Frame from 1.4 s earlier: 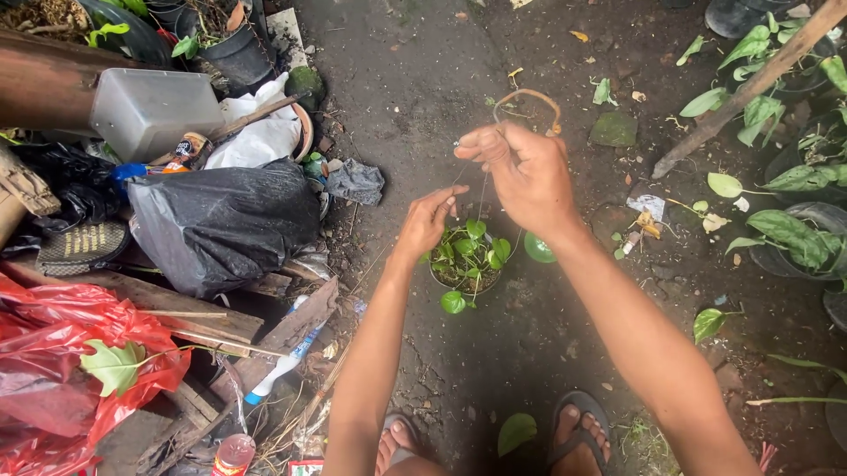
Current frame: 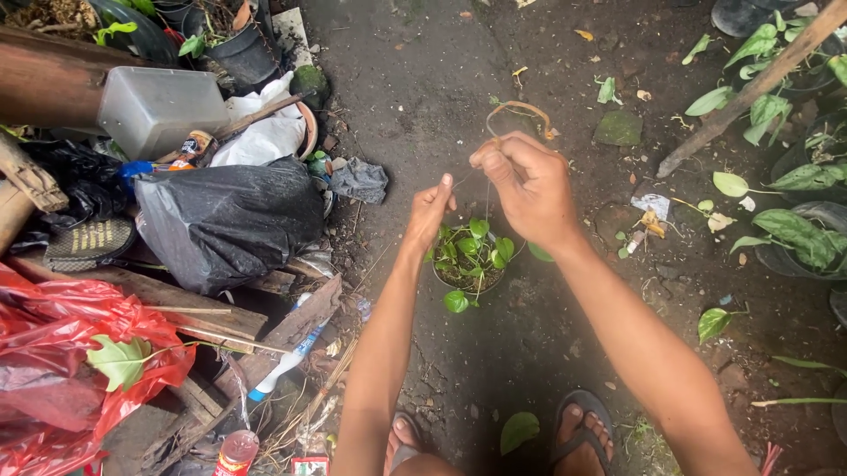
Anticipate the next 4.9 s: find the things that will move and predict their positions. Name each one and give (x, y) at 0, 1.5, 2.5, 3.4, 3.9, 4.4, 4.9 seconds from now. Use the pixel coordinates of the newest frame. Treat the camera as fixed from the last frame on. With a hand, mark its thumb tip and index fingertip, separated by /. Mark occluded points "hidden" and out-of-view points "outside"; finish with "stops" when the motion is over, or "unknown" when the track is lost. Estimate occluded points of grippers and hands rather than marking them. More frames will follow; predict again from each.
left hand: (447, 177)/(454, 210) (444, 178)/(456, 200) (443, 179)/(458, 158) (427, 168)/(454, 155) (452, 189)/(452, 181) (461, 284)/(470, 256) (458, 278)/(450, 249)
right hand: (487, 150)/(477, 169) (474, 145)/(473, 171) (474, 142)/(472, 172) (483, 144)/(481, 164) (488, 145)/(474, 136) (490, 144)/(474, 143) (492, 140)/(480, 141)

